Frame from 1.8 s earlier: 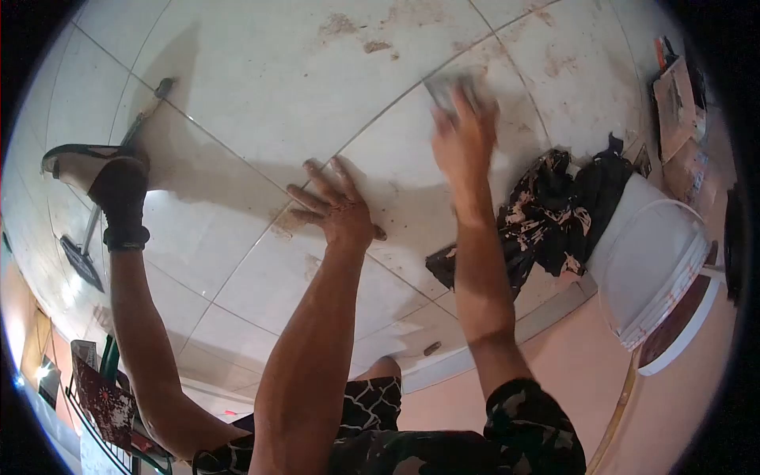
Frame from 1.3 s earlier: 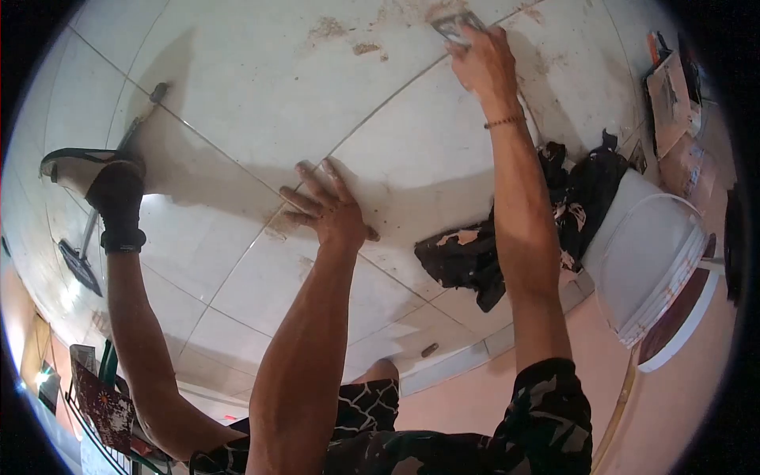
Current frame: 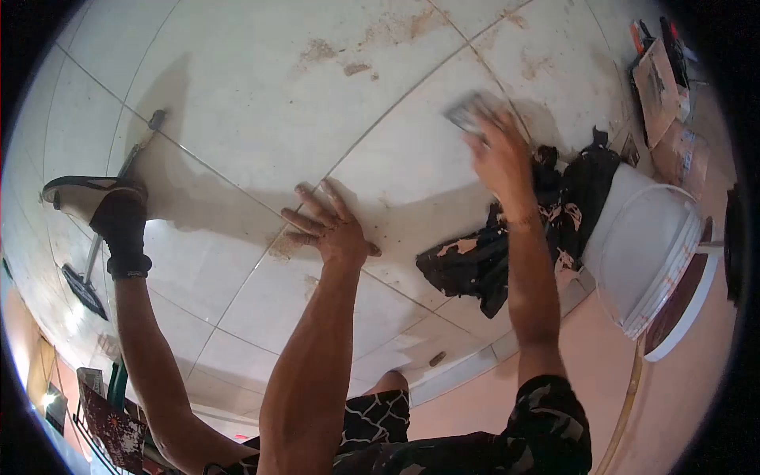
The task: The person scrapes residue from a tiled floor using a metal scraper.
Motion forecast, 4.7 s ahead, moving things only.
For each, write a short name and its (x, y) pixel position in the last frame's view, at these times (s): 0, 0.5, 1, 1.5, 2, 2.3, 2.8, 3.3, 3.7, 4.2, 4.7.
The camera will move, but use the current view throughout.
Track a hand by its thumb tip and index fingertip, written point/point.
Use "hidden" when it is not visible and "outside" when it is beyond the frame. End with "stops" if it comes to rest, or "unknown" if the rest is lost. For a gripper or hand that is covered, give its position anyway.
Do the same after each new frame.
small flat metal scraper: (470, 114) (480, 34) (507, 65) (508, 101) (487, 85) (481, 79) (474, 69) (528, 78) (534, 77) (539, 91) (534, 64)
right hand: (468, 138)/(476, 108) (477, 52)/(486, 30) (508, 82)/(521, 57) (500, 108)/(511, 82) (508, 101)/(492, 70) (508, 96)/(493, 66) (479, 87)/(487, 57) (517, 80)/(540, 81) (526, 81)/(542, 79) (535, 91)/(541, 99) (529, 69)/(539, 76)

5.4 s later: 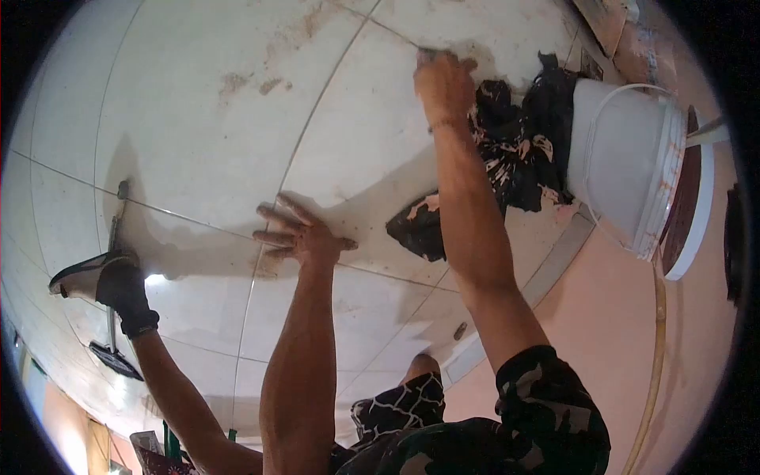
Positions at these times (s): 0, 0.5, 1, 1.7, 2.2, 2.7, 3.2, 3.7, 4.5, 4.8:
small flat metal scraper: (433, 58) (437, 73) (422, 77) (443, 76) (415, 58) (397, 78) (413, 66) (401, 59) (360, 53) (364, 57)
right hand: (421, 67)/(443, 74) (427, 72)/(447, 76) (415, 84)/(430, 67) (447, 92)/(440, 66) (421, 76)/(415, 49) (393, 95)/(404, 67) (410, 83)/(412, 55) (398, 75)/(402, 48) (342, 59)/(367, 51) (347, 63)/(372, 62)

